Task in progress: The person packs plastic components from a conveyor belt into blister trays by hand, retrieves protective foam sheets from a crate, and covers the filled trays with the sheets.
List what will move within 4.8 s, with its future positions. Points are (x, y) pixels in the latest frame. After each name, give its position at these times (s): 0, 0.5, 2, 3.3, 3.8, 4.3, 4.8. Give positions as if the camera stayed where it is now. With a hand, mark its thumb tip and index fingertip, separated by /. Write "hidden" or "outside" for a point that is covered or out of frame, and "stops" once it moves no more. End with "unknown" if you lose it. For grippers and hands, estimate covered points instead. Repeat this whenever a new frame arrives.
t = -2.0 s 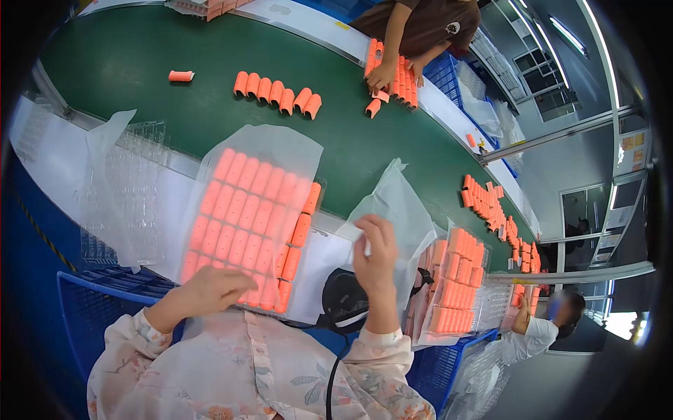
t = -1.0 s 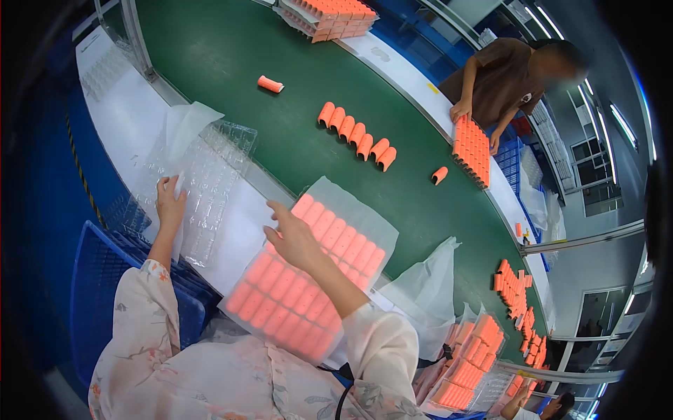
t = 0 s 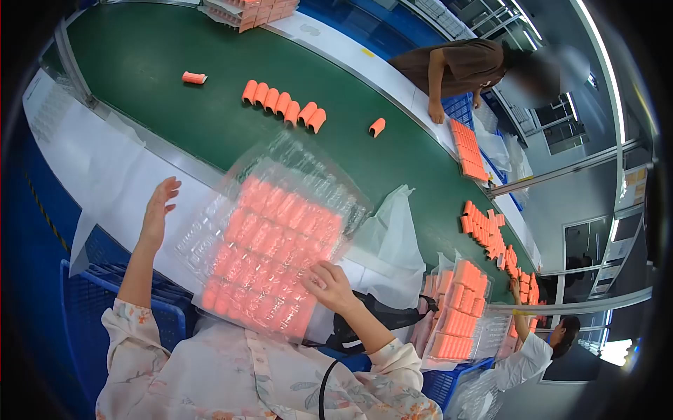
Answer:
clear blister tray: (273, 233) (282, 258) (289, 253) stops
white foam sheet: (103, 184) (103, 184) (103, 184) (103, 184) (103, 184) (103, 184) (85, 165)
row of orange plastic shells: (283, 104) (283, 104) (281, 101) (321, 200) (327, 206) (311, 204) (318, 208)
orange plastic shell: (193, 78) (193, 78) (249, 89) (282, 174) (283, 185) stops
left hand: (168, 194)/(169, 180) (224, 280)/(227, 261) (243, 108)/(254, 76) (297, 219)/(316, 176) (318, 221)/(333, 188) (292, 202)/(292, 181) (122, 174)/(109, 157)
right hand: (313, 281)/(303, 276) (317, 283)/(331, 259) (310, 110)/(325, 101) (324, 223)/(341, 187) (349, 227)/(363, 207) (337, 213)/(343, 201) (345, 221)/(350, 210)

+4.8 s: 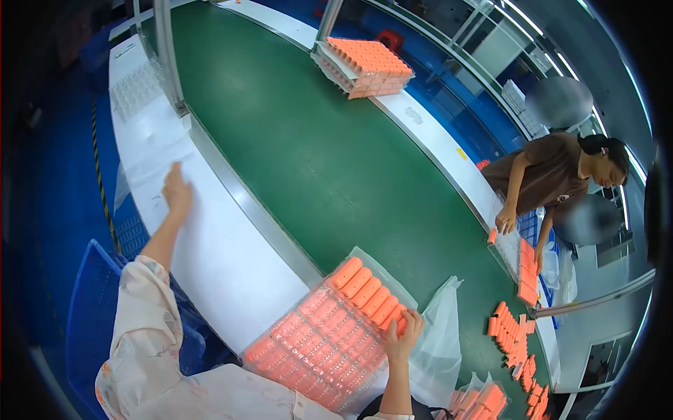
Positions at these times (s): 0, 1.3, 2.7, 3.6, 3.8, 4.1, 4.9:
white foam sheet: (153, 163) (453, 383) (415, 364) (406, 368) stops
row of orange plastic shells: hidden hidden (492, 326) (492, 326) (493, 327) (492, 325) (511, 344)
left hand: (188, 186)/(180, 164) (402, 409)/(417, 397) (386, 390)/(410, 378) (477, 353)/(490, 335) (481, 333)/(499, 310) (486, 341)/(502, 318) (508, 359)/(522, 340)
right hand: (393, 320)/(401, 312) outside (444, 394)/(465, 382) (500, 359)/(511, 341) (498, 351)/(512, 330) (490, 345)/(504, 323) (508, 360)/(520, 344)

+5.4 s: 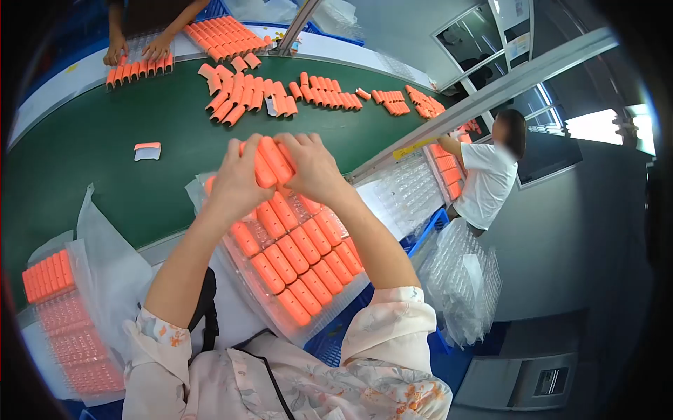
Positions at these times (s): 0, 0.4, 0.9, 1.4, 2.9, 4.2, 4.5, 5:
row of orange plastic shells: (268, 163) (297, 167) (300, 160) (302, 160) (308, 164) stops
orange shell with white label: (147, 150) (147, 150) (147, 150) (147, 150) (147, 150) (147, 150) (124, 160) (110, 154)
orange shell with white label: hidden (245, 230) (245, 230) (245, 230) (341, 214) (347, 178) (352, 181) (364, 175)
left hand: (269, 190)/(260, 137) (301, 216)/(304, 167) (304, 191)/(300, 154) (304, 182)/(301, 145) (292, 236)/(310, 219) (309, 149)/(323, 134) (116, 163)/(117, 137) (109, 152)/(104, 145)
right hand: (283, 179)/(277, 141) (331, 178)/(333, 152) (335, 171)/(338, 147) (343, 148)/(342, 131) (383, 215)/(380, 201) (376, 180)/(373, 168) stops

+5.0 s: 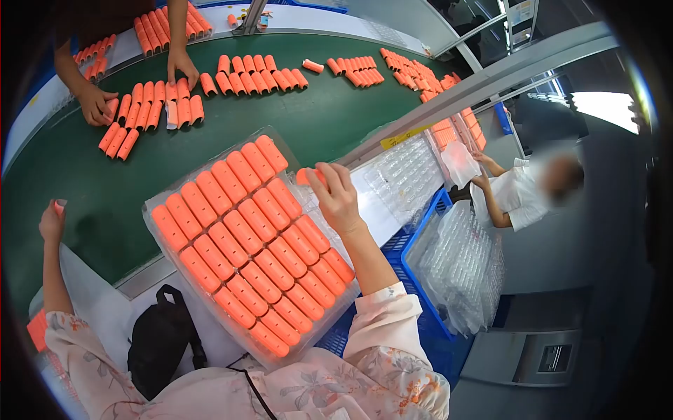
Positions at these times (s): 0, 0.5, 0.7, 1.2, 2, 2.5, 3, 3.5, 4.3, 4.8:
orange shell with white label: (58, 208) (251, 218) (395, 241) (361, 238) hidden hidden hidden hidden hidden hidden
orange shell with white label: (309, 176) (303, 189) (303, 189) (302, 187) (302, 187) (302, 187) (302, 187) hidden hidden hidden
stack of filled blister trays: (252, 247) (252, 247) (252, 247) (252, 247) (252, 247) (252, 247) (265, 240) (258, 248) (171, 180) hidden
left hand: (58, 206)/(52, 199) (220, 190)/(218, 185) (342, 235)/(348, 212) (332, 232)/(345, 214) (106, 145)/(101, 132) (342, 255)/(357, 248) (201, 264)/(192, 248) (212, 296)/(222, 288) (89, 277)/(118, 238) unknown
right hand: (316, 186)/(310, 173) (313, 212)/(308, 177) (354, 212)/(358, 183) (342, 232)/(351, 210) (338, 230)/(340, 213) (384, 246)/(384, 236) (341, 210)/(326, 208) (323, 214)/(312, 212) (270, 184)/(254, 164) unknown

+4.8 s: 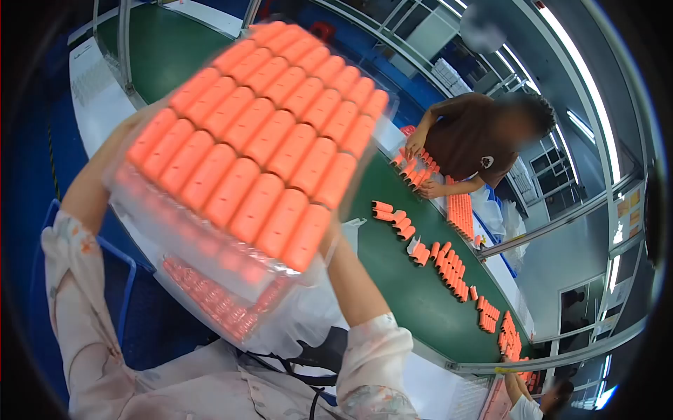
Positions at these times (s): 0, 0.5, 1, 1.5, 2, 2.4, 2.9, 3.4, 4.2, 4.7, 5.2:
white foam sheet: (298, 203) (298, 203) (298, 203) (298, 203) (298, 203) (298, 203) (298, 203) (309, 218) (428, 307) stops
clear blister tray: (221, 294) (221, 294) (221, 294) (221, 294) (221, 294) (221, 294) (288, 301) (272, 294) (384, 364) stops
white foam sheet: (305, 315) (305, 315) (305, 315) (305, 315) (305, 315) (305, 315) (305, 315) (406, 349) (443, 375) stops
white foam sheet: (355, 281) (355, 281) (355, 281) (355, 281) (355, 281) (355, 281) (355, 281) (391, 320) (436, 361) stops
filled blister trays: (219, 299) (219, 299) (219, 299) (219, 299) (219, 299) (219, 299) (281, 311) (267, 301) (370, 375) stops
row of orange plastic shells: (291, 220) (291, 220) (291, 220) (291, 220) (291, 220) (291, 220) (291, 220) (302, 241) (426, 327) stops
orange plastic shell: (250, 188) (250, 188) (250, 188) (250, 188) (250, 188) (250, 188) (250, 188) (252, 209) (400, 309) stops
stack of filled blister trays: (258, 147) (163, 161) (220, 238) stops
black waist bag: (321, 357) (321, 357) (321, 357) (338, 364) (412, 391) (435, 397) (462, 402) stops
blue plastic crate: (110, 283) (110, 283) (85, 264) (127, 334) (192, 393) (168, 405) (140, 377) stops
three orange plastic shells: (419, 252) (419, 252) (419, 252) (419, 252) (419, 252) (419, 252) (419, 252) (419, 252) (419, 252) (391, 235) (380, 346)
left hand: (143, 103)/(169, 114) (70, 165)/(71, 170) (62, 200)/(62, 199) (119, 317)/(112, 303) (177, 373)/(170, 362) (194, 388)/(183, 377) (285, 381)/(289, 372) (251, 273)/(237, 242) (423, 279)/(440, 265) (404, 252)/(407, 224) (394, 360)/(399, 320)
right hand: (301, 167)/(294, 166) (183, 190)/(185, 195) (303, 274)/(308, 248) (362, 385)/(368, 371) (437, 406)/(440, 403) (452, 415)/(455, 411) (440, 368)/(449, 354) (401, 363)/(401, 361) (430, 276)/(439, 258) (410, 254)/(421, 240) (400, 362)/(411, 335)

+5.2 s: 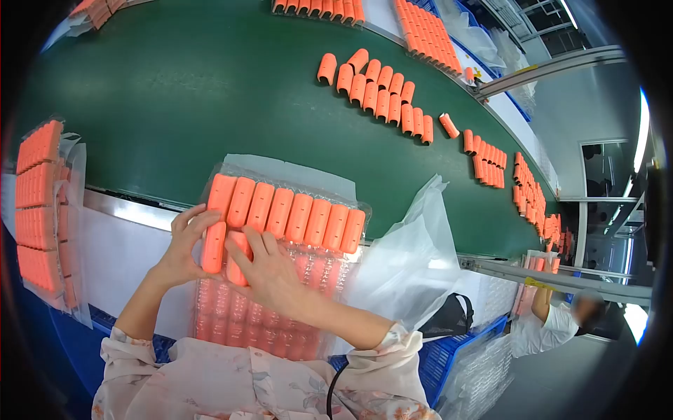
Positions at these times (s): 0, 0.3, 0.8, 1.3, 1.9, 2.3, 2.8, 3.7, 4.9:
three orange plastic shells: (231, 254) (231, 257) (241, 264) (274, 273) stops
row of orange plastic shells: (360, 90) (360, 90) (360, 90) (364, 90) (349, 88) (354, 96) (364, 286) (365, 289) (388, 292)
orange plastic shell: hidden hidden hidden hidden (369, 128) (368, 144) (368, 144) (368, 144) (383, 114)
left hand: (226, 283)/(218, 215) (224, 289)/(216, 233) (247, 265)/(244, 206) (326, 101)/(340, 56) (334, 111)/(354, 68) (352, 122)/(360, 82) (358, 311)/(374, 259) (330, 314)/(351, 281) (388, 137)/(404, 99)
right hand: (234, 286)/(230, 242) (232, 286)/(235, 238) (278, 266)/(276, 248) (372, 121)/(388, 85) (345, 116)/(362, 74) (352, 125)/(360, 84) (368, 300)/(387, 257) (398, 285)/(407, 259) (458, 163)/(469, 146)

